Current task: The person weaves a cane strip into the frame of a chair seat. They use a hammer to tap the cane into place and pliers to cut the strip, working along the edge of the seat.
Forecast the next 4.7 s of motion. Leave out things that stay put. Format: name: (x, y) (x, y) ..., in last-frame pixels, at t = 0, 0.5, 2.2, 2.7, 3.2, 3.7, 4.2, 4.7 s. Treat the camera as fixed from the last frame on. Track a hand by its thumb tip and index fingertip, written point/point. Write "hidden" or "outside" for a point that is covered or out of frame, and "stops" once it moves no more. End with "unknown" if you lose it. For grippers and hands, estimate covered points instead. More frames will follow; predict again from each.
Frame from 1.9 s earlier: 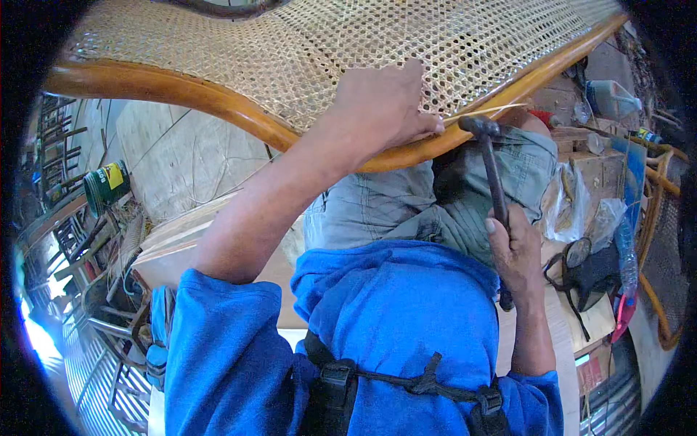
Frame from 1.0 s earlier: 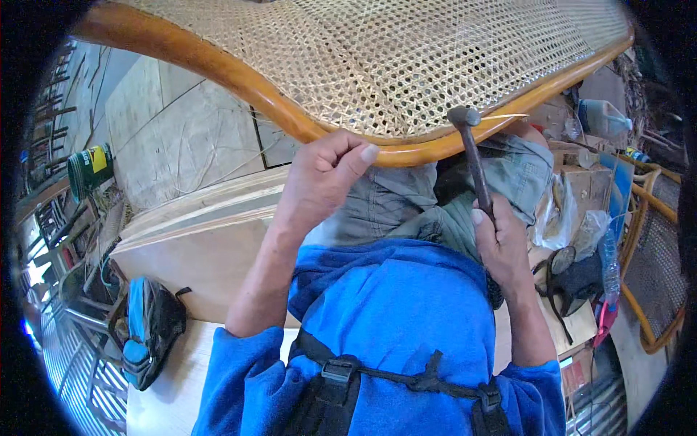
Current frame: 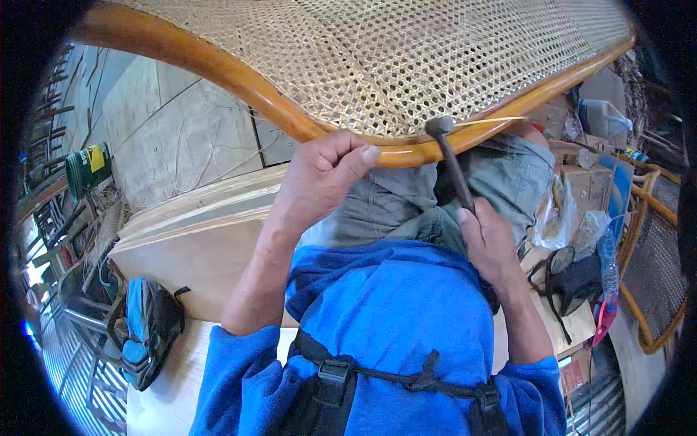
hammer with black wrapped handle: (464, 194) (475, 193) (419, 224) stops
long thin cane strip: (474, 122) (474, 122) (474, 122) (474, 122) (474, 122) (493, 126) (500, 101) (496, 90)
short cane piece: hidden hidden (456, 167) (506, 172) (489, 185) (494, 173) (467, 114) (462, 108)
left hand: (375, 149)/(369, 162) (375, 148)/(369, 161) (368, 100)/(478, 120) (459, 147)/(479, 169) (483, 180)/(476, 191) (477, 127)/(472, 118) (470, 117)/(469, 107) (472, 106)/(471, 103)
right hand: (461, 211)/(468, 214) (467, 215)/(474, 222) (463, 188)/(468, 167) (505, 180)/(504, 174) (505, 184)/(499, 184) (498, 171)/(497, 165) (467, 132)/(466, 121) (462, 127)/(456, 114)

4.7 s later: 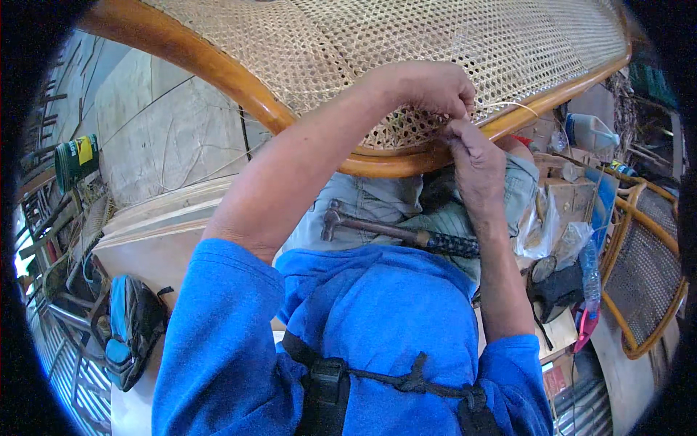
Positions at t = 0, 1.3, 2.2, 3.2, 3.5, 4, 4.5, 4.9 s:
hammer with black wrapped handle: (405, 234) (405, 234) (410, 237) (480, 209) (470, 203) (470, 202) (425, 227) (506, 277)
long thin cane strip: (486, 107) hidden (498, 136) (491, 123) (489, 122) (489, 121) (504, 113) (504, 113)
left hand: (461, 120)/(460, 118) (490, 150)/(489, 150) (472, 141)/(472, 133) (465, 134)/(466, 128) (463, 136)/(463, 128) (466, 133)/(466, 125) (490, 68)/(486, 60) (495, 146)/(533, 203)
right hand: (451, 141)/(446, 128) (453, 152)/(450, 135) (418, 250)/(428, 225) (468, 233)/(484, 225) (463, 224)/(476, 215) (464, 224)/(476, 219) (425, 249)/(434, 231) (521, 259)/(524, 252)

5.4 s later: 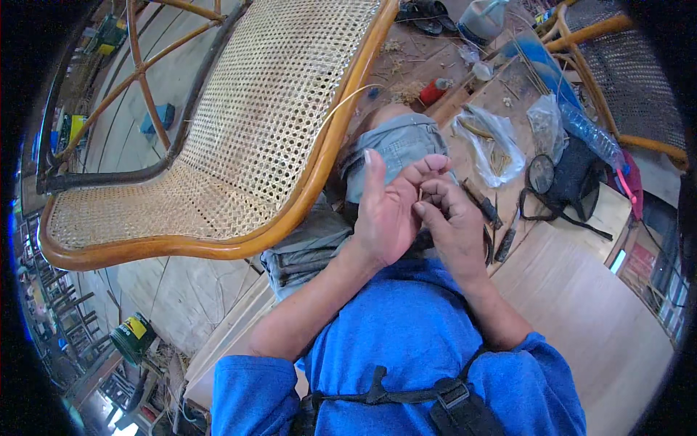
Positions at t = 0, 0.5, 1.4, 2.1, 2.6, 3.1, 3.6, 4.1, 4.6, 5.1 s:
black-handled cutting pliers: (470, 237) (470, 237) (483, 216) (477, 211) (478, 222) (470, 258) (470, 258) (470, 258) (470, 258) hidden
short cane piece: (420, 194) (436, 196) (469, 180) (467, 183) (470, 184) (469, 196) (468, 205) (432, 182) (393, 159) (323, 148)
left hand: (369, 150)/(445, 162) (432, 198)/(434, 200) (468, 173)/(463, 167) (469, 192)/(464, 176) (466, 193)/(465, 185) (470, 207)/(471, 196) (463, 215)/(462, 215) (450, 210)/(449, 203) (374, 158)/(375, 154) (331, 138)/(334, 129)
right hand: (418, 208)/(424, 190) (467, 201)/(471, 190) (468, 233)/(474, 211) (473, 217)/(467, 208) (469, 223)/(471, 227) (478, 202)/(474, 192) (480, 201)/(473, 199) (468, 197)/(458, 203) (402, 152)/(398, 150) (335, 163)/(326, 153)

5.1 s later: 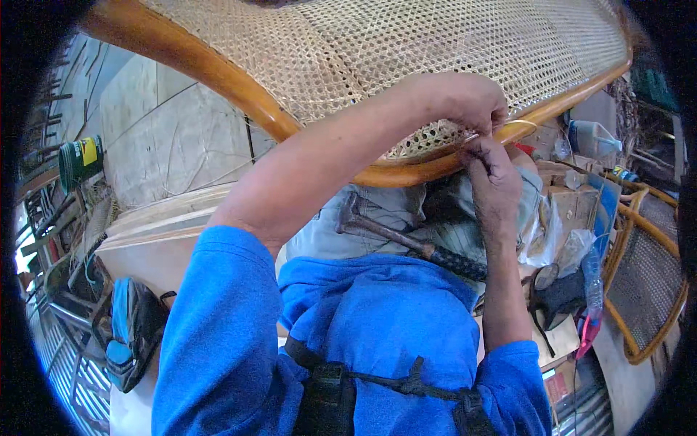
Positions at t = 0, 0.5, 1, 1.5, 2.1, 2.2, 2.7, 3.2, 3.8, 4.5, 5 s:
long thin cane strip: (505, 123) (504, 115) (503, 117) (515, 127) (523, 144) (522, 142) (522, 137) (520, 129) (519, 133) (524, 129) (525, 131)
short cane piece: (470, 138) (469, 128) (464, 125) hidden hidden hidden hidden hidden hidden hidden hidden
left hand: (482, 138)/(485, 131) (476, 126)/(481, 120) (478, 126)/(482, 120) (486, 140)/(489, 134) (499, 135)/(499, 135) (498, 135)/(499, 134) (495, 136)/(495, 134) (486, 131)/(493, 131) (488, 131)/(492, 129) (488, 130)/(492, 129) (493, 132)/(495, 131)
right hand: (470, 160)/(469, 144) (469, 151)/(461, 139) (460, 149)/(458, 139) (451, 147)/(456, 134) (459, 159)/(455, 142) (458, 159)/(453, 141) (462, 157)/(458, 144) (461, 157)/(455, 144) (465, 157)/(456, 142) (466, 159)/(456, 143) (472, 161)/(460, 147)

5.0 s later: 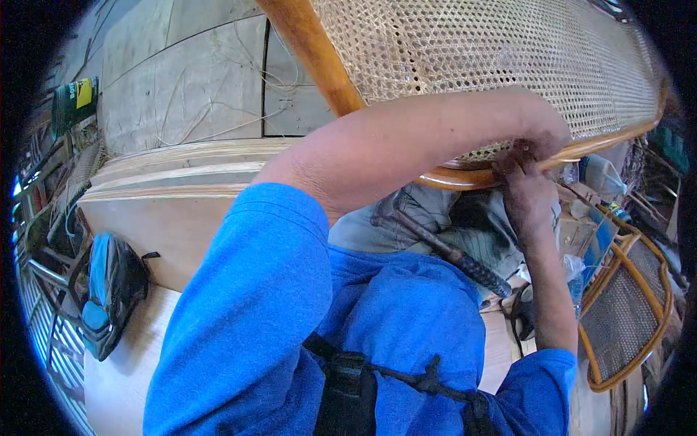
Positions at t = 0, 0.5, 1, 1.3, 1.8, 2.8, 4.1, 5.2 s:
hammer with black wrapped handle: (443, 249) (443, 249) (443, 252) (448, 264) (508, 245) (504, 238) (420, 239) (420, 239)
long thin cane strip: (558, 160) (557, 160) (547, 152) (546, 144) (544, 143) (544, 143) (549, 130) (549, 130)
left hand: (532, 155)/(532, 153) (529, 154)/(532, 152) (519, 157)/(523, 150) (519, 153)/(518, 144) (517, 153)/(515, 145) (518, 155)/(518, 144) (560, 246)/(550, 242) (548, 262)/(542, 260)
right hand: (507, 176)/(499, 160) (505, 172)/(496, 154) (442, 269)/(452, 242) (446, 284)/(452, 260) (500, 256)/(501, 252) (497, 251)/(503, 245) (525, 270)/(526, 267) (540, 261)/(544, 259)

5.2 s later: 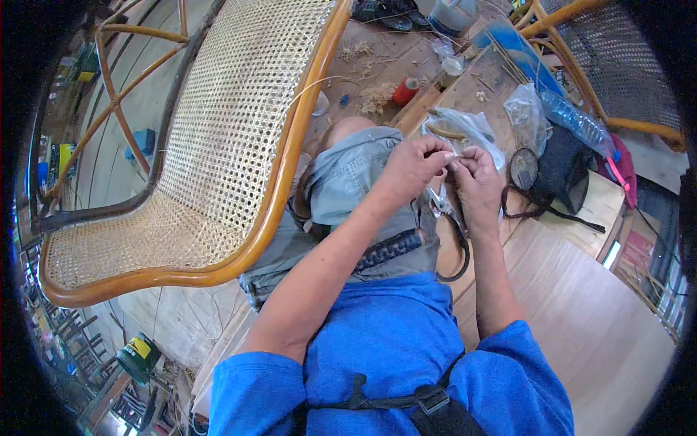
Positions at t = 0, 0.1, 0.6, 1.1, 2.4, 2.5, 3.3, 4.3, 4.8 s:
short cane piece: (456, 157) (450, 153) (436, 160) (424, 167) (320, 163) (315, 168) (321, 166) hidden hidden
left hand: (450, 155)/(451, 158) (444, 148)/(446, 153) (268, 191)/(265, 187) (257, 197)/(254, 196) (259, 204)/(254, 204) (256, 204)/(252, 204) (259, 202)/(257, 202) (252, 205)/(251, 209) (252, 200)/(251, 202)
right hand: (452, 162)/(459, 151) (451, 159)/(456, 149) (434, 159)/(433, 157) (429, 153)/(428, 152) (328, 139)/(323, 135) (326, 150)/(321, 146) (326, 146)/(325, 139) (479, 212)/(480, 210) (477, 227)/(480, 225)

